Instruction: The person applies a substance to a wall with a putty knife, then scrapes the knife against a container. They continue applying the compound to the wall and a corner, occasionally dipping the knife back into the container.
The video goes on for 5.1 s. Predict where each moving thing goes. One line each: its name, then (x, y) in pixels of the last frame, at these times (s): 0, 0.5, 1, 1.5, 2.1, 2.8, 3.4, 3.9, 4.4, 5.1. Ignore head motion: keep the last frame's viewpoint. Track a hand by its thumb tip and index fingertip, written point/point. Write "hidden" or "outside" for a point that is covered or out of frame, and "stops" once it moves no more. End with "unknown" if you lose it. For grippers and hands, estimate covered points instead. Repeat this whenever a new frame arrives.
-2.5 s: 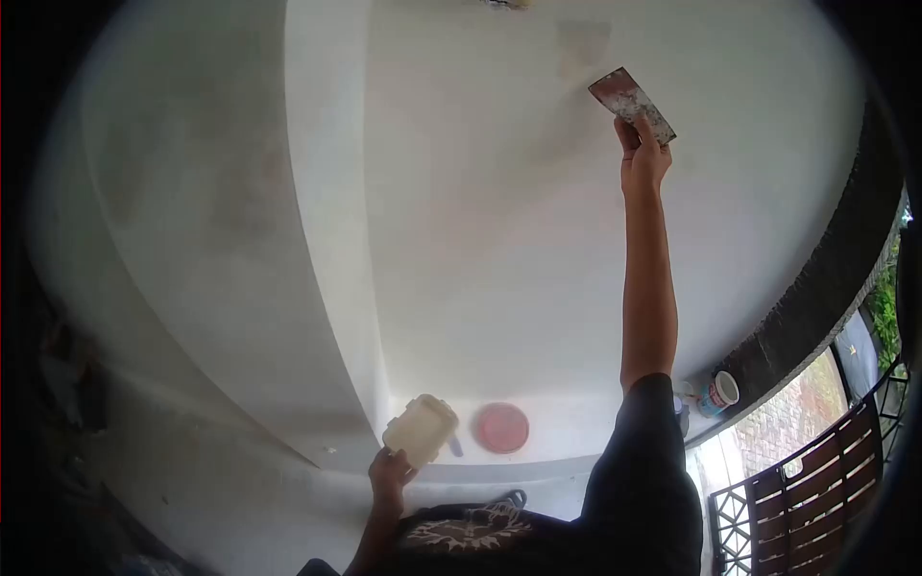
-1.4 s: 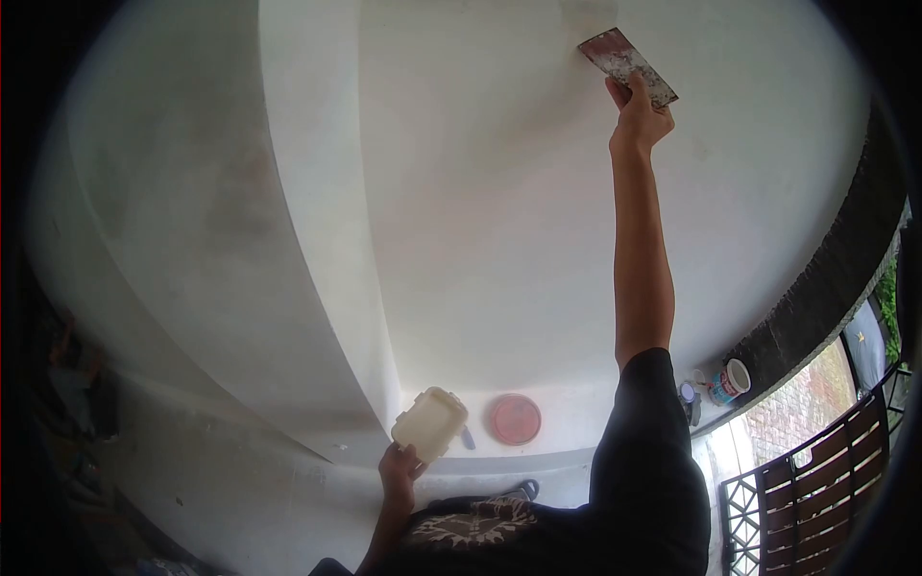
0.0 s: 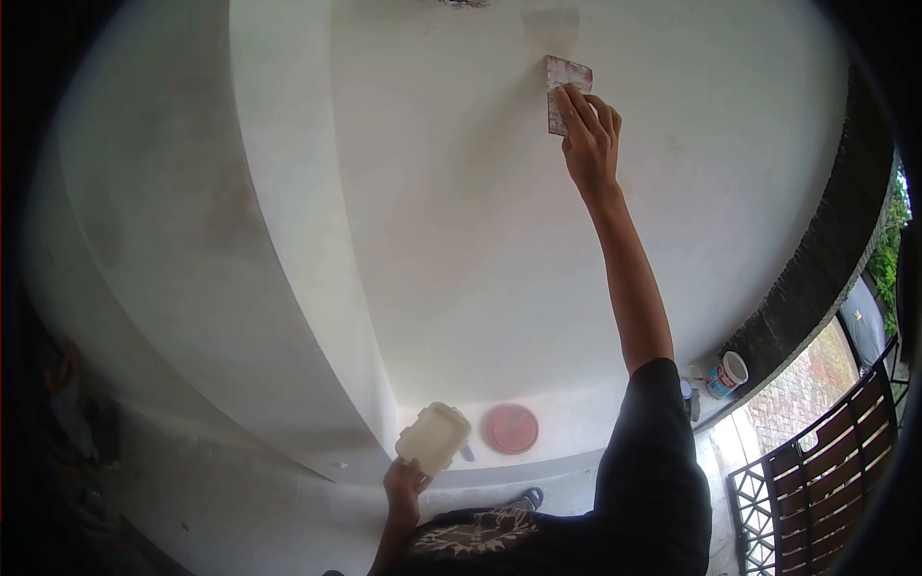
worn red putty knife: (569, 94) (570, 84) (547, 92) (551, 72) (555, 74) (553, 59) (554, 50) (560, 36) (548, 57) (538, 63)
right hand: (577, 118)/(559, 89) (579, 110)/(561, 79) (558, 109)/(541, 88) (564, 94)/(542, 66) (565, 91)/(548, 70) (564, 78)/(546, 55) (567, 73)/(545, 43) (573, 60)/(552, 28) (563, 83)/(540, 50) (547, 80)/(529, 57)

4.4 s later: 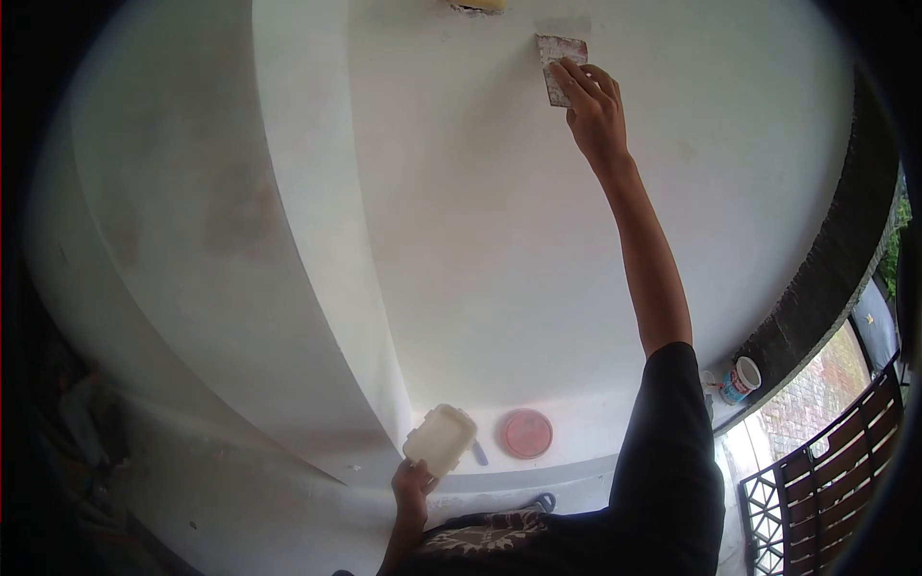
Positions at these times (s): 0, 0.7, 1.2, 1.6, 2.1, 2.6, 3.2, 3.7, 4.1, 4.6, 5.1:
worn red putty knife: (563, 71) (553, 77) (555, 67) (557, 67) (566, 100) (562, 83) (610, 33) (480, 384) (486, 443) (502, 442) (513, 427)
left hand: (420, 461)/(420, 454) (424, 465)/(425, 458) (423, 468)/(422, 460) (422, 470)/(422, 462) (422, 469)/(420, 461) (422, 466)/(423, 459) (420, 468)/(419, 458) (425, 464)/(413, 454) (436, 465)/(420, 455) (432, 463)/(415, 451) (446, 461)/(428, 445)
right hand: (578, 95)/(555, 64) (563, 93)/(545, 72) (566, 82)/(547, 61) (566, 82)/(548, 60) (573, 115)/(559, 93) (570, 101)/(553, 80) (609, 44)/(612, 44) (506, 378)/(495, 377) (501, 438)/(497, 441) (512, 433)/(512, 439) (518, 414)/(520, 423)

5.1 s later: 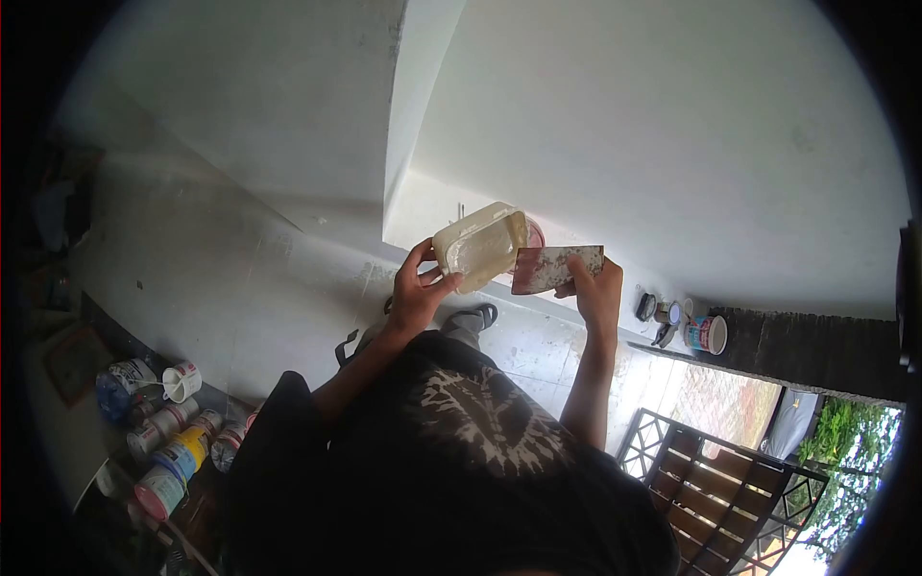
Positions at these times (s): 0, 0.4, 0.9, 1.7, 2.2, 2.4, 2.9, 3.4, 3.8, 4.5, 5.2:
worn red putty knife: (558, 268) (550, 274) (534, 263) (550, 279) (527, 276) (517, 290) (522, 274) (520, 278) (519, 281) (525, 285) (577, 326)
rectangular plastic putty container: (480, 246) (486, 254) (477, 255) (476, 259) (488, 274) (487, 274) (483, 273) (489, 271) (482, 268) (490, 275) (552, 303)
left hand: (457, 274)/(437, 240) (463, 284)/(445, 246) (457, 276)/(438, 248) (455, 277)/(443, 254) (461, 287)/(455, 268) (460, 288)/(452, 268) (458, 289)/(449, 270) (459, 288)/(451, 269) (454, 286)/(446, 268) (465, 288)/(457, 274) (531, 319)/(520, 303)
right hand: (574, 257)/(566, 267) (564, 264)/(558, 274) (548, 252)/(547, 264) (558, 291)/(561, 279) (539, 294)/(539, 284) (530, 300)/(528, 288) (535, 295)/(535, 281) (531, 298)/(532, 287) (521, 300)/(524, 288) (531, 305)/(532, 294) (578, 342)/(574, 336)

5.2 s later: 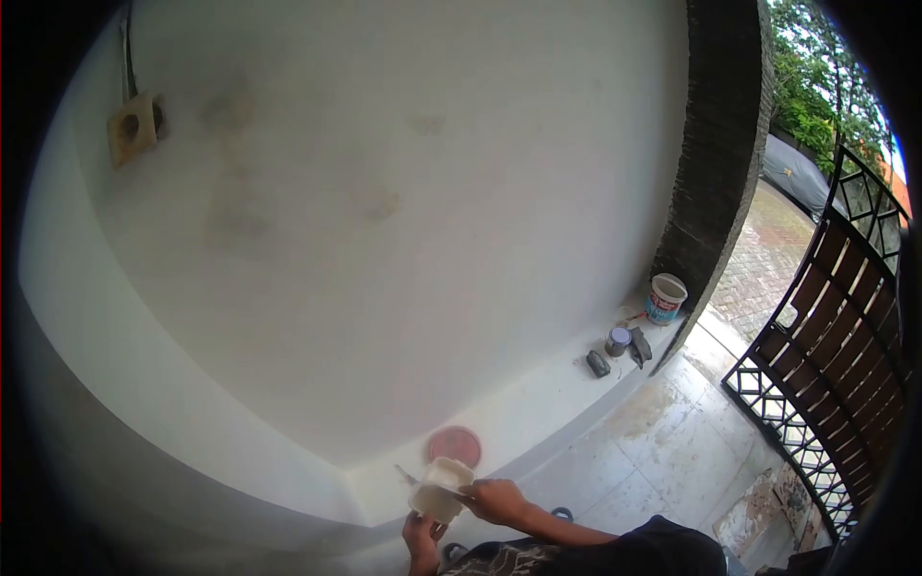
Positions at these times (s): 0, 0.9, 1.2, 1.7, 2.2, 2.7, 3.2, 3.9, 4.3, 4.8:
worn red putty knife: (452, 492) (542, 442) (558, 421) (624, 364) (667, 337) (657, 297) (657, 277) (654, 273) (659, 257) (669, 175)
rectangular plastic putty container: (441, 490) (519, 457) (519, 445) (576, 398) (627, 345) (629, 309) (619, 311) (626, 293) (626, 303) (627, 339)
left hand: (428, 513)/(424, 507) (513, 482)/(504, 478) (515, 466)/(505, 461) (573, 418)/(559, 415) (620, 360)/(611, 360) (627, 323)/(616, 324) (622, 325)/(610, 329) (632, 304)/(620, 308) (636, 315)/(623, 319) (643, 351)/(630, 357)
right hand: (462, 501)/(464, 497) (558, 449)/(556, 448) (568, 425)/(563, 423) (641, 368)/(631, 378) (681, 341)/(675, 354) (668, 294)/(669, 306) (668, 274)/(668, 280) (664, 269)/(661, 280) (672, 258)/(669, 267) (669, 191)/(671, 176)

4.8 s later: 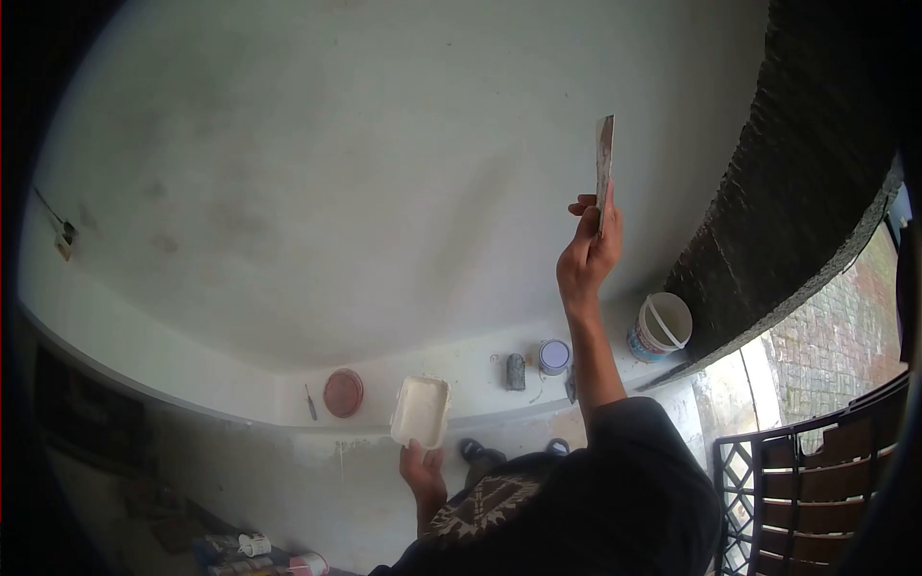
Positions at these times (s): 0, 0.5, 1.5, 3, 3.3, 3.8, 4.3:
worn red putty knife: (605, 173) (529, 171) (463, 88) (476, 99) (521, 162) (509, 134) (502, 113)
rectangular plastic putty container: (421, 412) (362, 384) (396, 374) (400, 381) (400, 382) (402, 378) (412, 372)
left hand: (411, 442)/(415, 433) (350, 414)/(352, 404) (392, 405)/(393, 398) (396, 412)/(396, 406) (396, 415)/(397, 408) (397, 411)/(397, 403) (407, 404)/(407, 398)
right hand: (590, 211)/(604, 178) (521, 205)/(534, 172) (496, 124)/(470, 99) (507, 132)/(479, 103) (532, 193)/(517, 172) (527, 169)/(508, 144) (520, 153)/(498, 123)

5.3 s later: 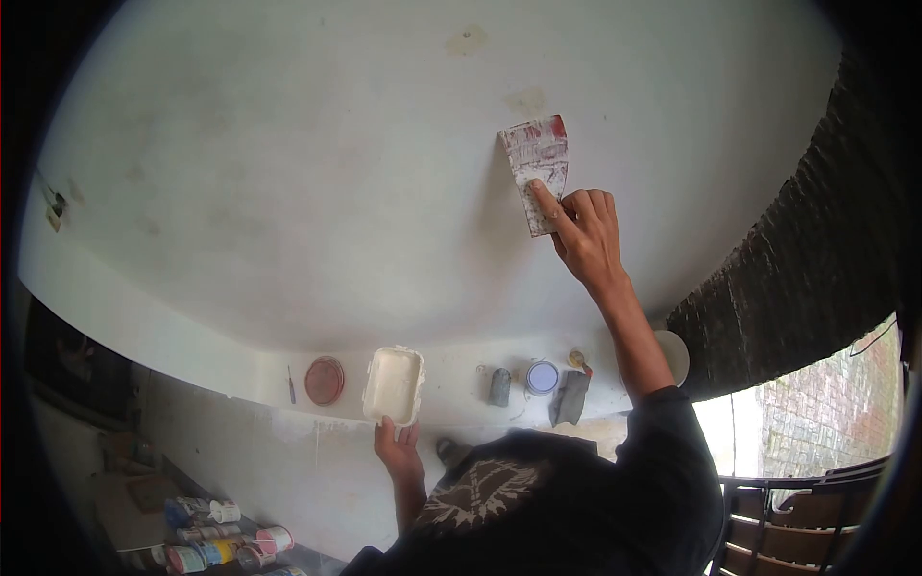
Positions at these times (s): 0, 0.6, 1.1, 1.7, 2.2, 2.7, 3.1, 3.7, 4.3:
worn red putty knife: (539, 171) (537, 157) (600, 183) (591, 157) (614, 185) (685, 161) (670, 153) (665, 146) (664, 154)
right hand: (556, 213)/(535, 184) (552, 200)/(532, 168) (601, 220)/(590, 188) (582, 196)/(584, 159) (609, 217)/(606, 188) (715, 181)/(701, 181) (699, 168)/(687, 165) (694, 157)/(680, 156) (684, 163)/(669, 173)

